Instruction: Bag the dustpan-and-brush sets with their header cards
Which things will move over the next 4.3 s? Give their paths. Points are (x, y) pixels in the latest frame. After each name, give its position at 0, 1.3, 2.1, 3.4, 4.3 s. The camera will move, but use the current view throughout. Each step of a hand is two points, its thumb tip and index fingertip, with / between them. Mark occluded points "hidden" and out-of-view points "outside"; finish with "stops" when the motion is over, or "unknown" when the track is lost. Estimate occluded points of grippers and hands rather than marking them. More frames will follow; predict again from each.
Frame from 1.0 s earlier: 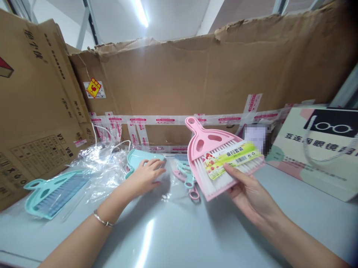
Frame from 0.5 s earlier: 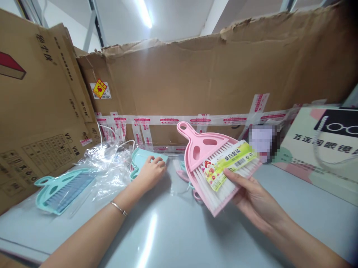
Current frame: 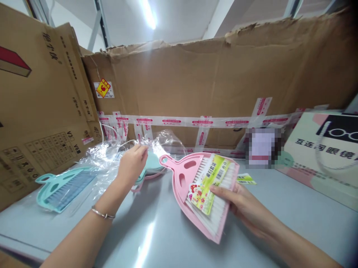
pink dustpan-and-brush set: (200, 190) (204, 178) (198, 173) (195, 170) (197, 176)
yellow-green header card: (213, 185) (214, 180) (201, 175) (199, 172) (200, 178)
clear plastic bag: (162, 149) (189, 158) (191, 153) (187, 151) (189, 158)
left hand: (147, 152)/(150, 152) (193, 180)/(187, 166) (187, 177)/(182, 165) (183, 175)/(179, 164) (184, 177)/(183, 166)
right hand: (209, 186)/(202, 181) (209, 181)/(208, 173) (214, 178)/(211, 170) (215, 174)/(211, 166) (219, 169)/(209, 173)

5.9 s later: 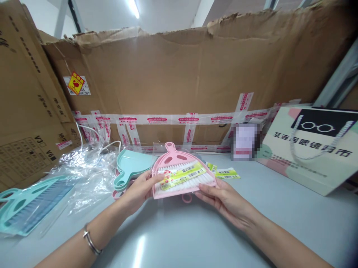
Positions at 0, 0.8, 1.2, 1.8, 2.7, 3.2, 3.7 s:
pink dustpan-and-brush set: (180, 171) (184, 161) (185, 163) (184, 166) (187, 168) (187, 164) (180, 158)
yellow-green header card: (180, 177) (188, 171) (194, 185) (196, 184) (186, 173) (185, 167) (179, 164)
clear plastic bag: (179, 173) (186, 177) (185, 178) (187, 179) (187, 183) (187, 178) (180, 163)
left hand: (166, 176)/(169, 171) (160, 172)/(161, 158) (172, 200)/(171, 163) (178, 202)/(188, 199) (162, 182)/(167, 182) (159, 194)/(166, 163) (162, 175)/(163, 175)
right hand: (198, 183)/(194, 175) (200, 180)/(200, 174) (203, 178)/(203, 172) (200, 180)/(202, 173) (198, 182)/(201, 176) (202, 178)/(204, 175) unknown

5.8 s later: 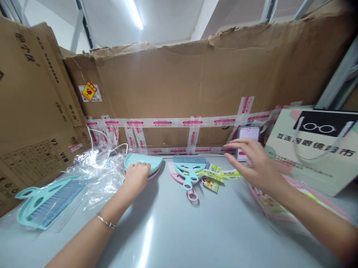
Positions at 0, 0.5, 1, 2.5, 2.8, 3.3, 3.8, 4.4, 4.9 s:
teal dustpan: (143, 163) (145, 157) (148, 162) (173, 189) (174, 192) (185, 204) (187, 205) stops
teal brush with blue bristles: (190, 169) (190, 169) (190, 169) (190, 169) (190, 169) (190, 169) (190, 169) (190, 169) (183, 162)
yellow-green header card: (224, 175) (219, 173) (214, 172) (215, 173) (215, 173) (212, 171) (211, 170) (210, 171) (217, 172)
left hand: (144, 172)/(147, 175) (145, 167)/(144, 171) (147, 171)/(145, 175) (153, 169)/(155, 177) (153, 171)/(157, 180) (162, 181)/(164, 192) (163, 182)/(166, 194) (161, 182)/(165, 194) (160, 185)/(165, 197)
right hand: (231, 157)/(228, 149) (235, 179)/(222, 172) (232, 180)/(231, 181) (230, 178)/(233, 181) (234, 178)/(239, 177) (234, 180)/(240, 178) (233, 180)/(240, 178) (226, 178)/(229, 179) (199, 171)/(187, 175)

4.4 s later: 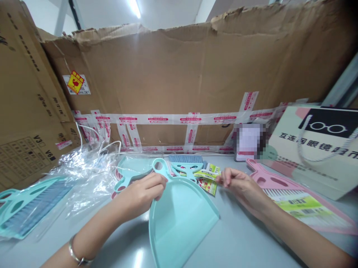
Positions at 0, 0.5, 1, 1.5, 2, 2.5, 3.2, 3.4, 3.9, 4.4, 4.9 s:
teal dustpan: (180, 216) (180, 218) (176, 214) (165, 214) (178, 214) (181, 207) (180, 211) (182, 214) (181, 211) (173, 199) (170, 197)
teal brush with blue bristles: (185, 166) (178, 165) (206, 130) (186, 229) (176, 217) (177, 206) (177, 209) (180, 211) (180, 211) (171, 198) (171, 200)
yellow-green header card: (208, 176) (214, 178) (227, 184) stops
left hand: (153, 188)/(157, 202) (151, 191)/(156, 205) (149, 187)/(158, 199) (158, 185)/(168, 186) (163, 182)/(164, 178) (172, 188)/(172, 176) (169, 183)/(175, 179) (170, 185)/(175, 182) (170, 183)/(173, 179) (161, 175)/(167, 171) (161, 172)/(168, 169)
right hand: (225, 182)/(228, 184) (195, 173)/(182, 177) (219, 121)/(218, 116) (185, 185)/(198, 186) (167, 176)/(176, 181) (173, 169)/(177, 161) (174, 177)/(175, 177) (173, 178)/(175, 179) (174, 175)/(174, 176) (174, 181)/(178, 179) (169, 188)/(178, 186)

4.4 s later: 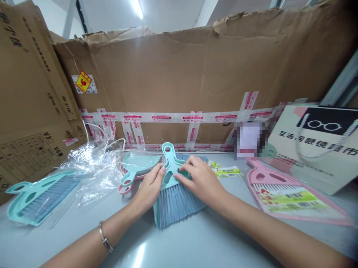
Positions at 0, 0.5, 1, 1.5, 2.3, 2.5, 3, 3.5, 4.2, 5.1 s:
teal dustpan: (176, 190) (174, 188) (164, 179) (168, 189) (183, 193) (188, 199) (189, 203) (186, 194) (176, 187) (172, 192)
teal brush with blue bristles: (176, 186) (176, 187) (194, 175) (184, 182) (182, 187) (187, 194) (187, 198) (185, 191) (176, 186) (167, 186)
left hand: (165, 168)/(171, 165) (165, 165)/(172, 163) (154, 158)/(160, 156) (162, 167)/(166, 169) (170, 170)/(173, 165) (177, 179)/(180, 172) (177, 182)/(179, 172) (174, 175)/(176, 173) (164, 163)/(171, 162) unknown
right hand: (177, 173)/(181, 173) (173, 180)/(182, 178) (190, 150)/(185, 161) (193, 145)/(184, 165) (180, 165)/(181, 159) (180, 169)/(179, 173) (179, 170)/(183, 176) (179, 168)/(179, 163) (173, 182)/(182, 178) (172, 180)/(175, 176)

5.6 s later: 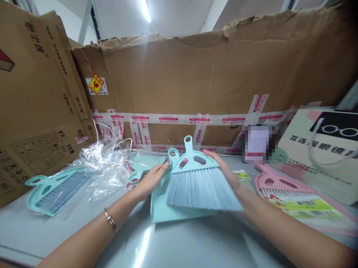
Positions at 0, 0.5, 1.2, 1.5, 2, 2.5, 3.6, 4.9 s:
teal dustpan: (176, 194) (180, 193) (188, 198) (189, 200) (191, 197) (174, 169) (186, 182) (220, 160)
teal brush with blue bristles: (197, 175) (186, 190) (188, 194) (189, 196) (191, 193) (174, 164) (185, 177) (219, 156)
yellow-green header card: (241, 175) (241, 175) (241, 175) (241, 175) (241, 175) (221, 174) (192, 187) (234, 156)
left hand: (169, 163)/(172, 166) (176, 169)/(178, 173) (181, 173)/(183, 180) (182, 174)/(184, 180) (180, 176)/(184, 173) (160, 152)/(163, 153) (182, 181)/(178, 166) (129, 163)/(143, 161)
right hand: (201, 152)/(190, 163) (190, 170)/(187, 171) (187, 164)/(183, 168) (187, 165)/(184, 170) (187, 161)/(186, 166) (219, 178)/(216, 168) (200, 198)/(212, 194) (230, 163)/(228, 158)

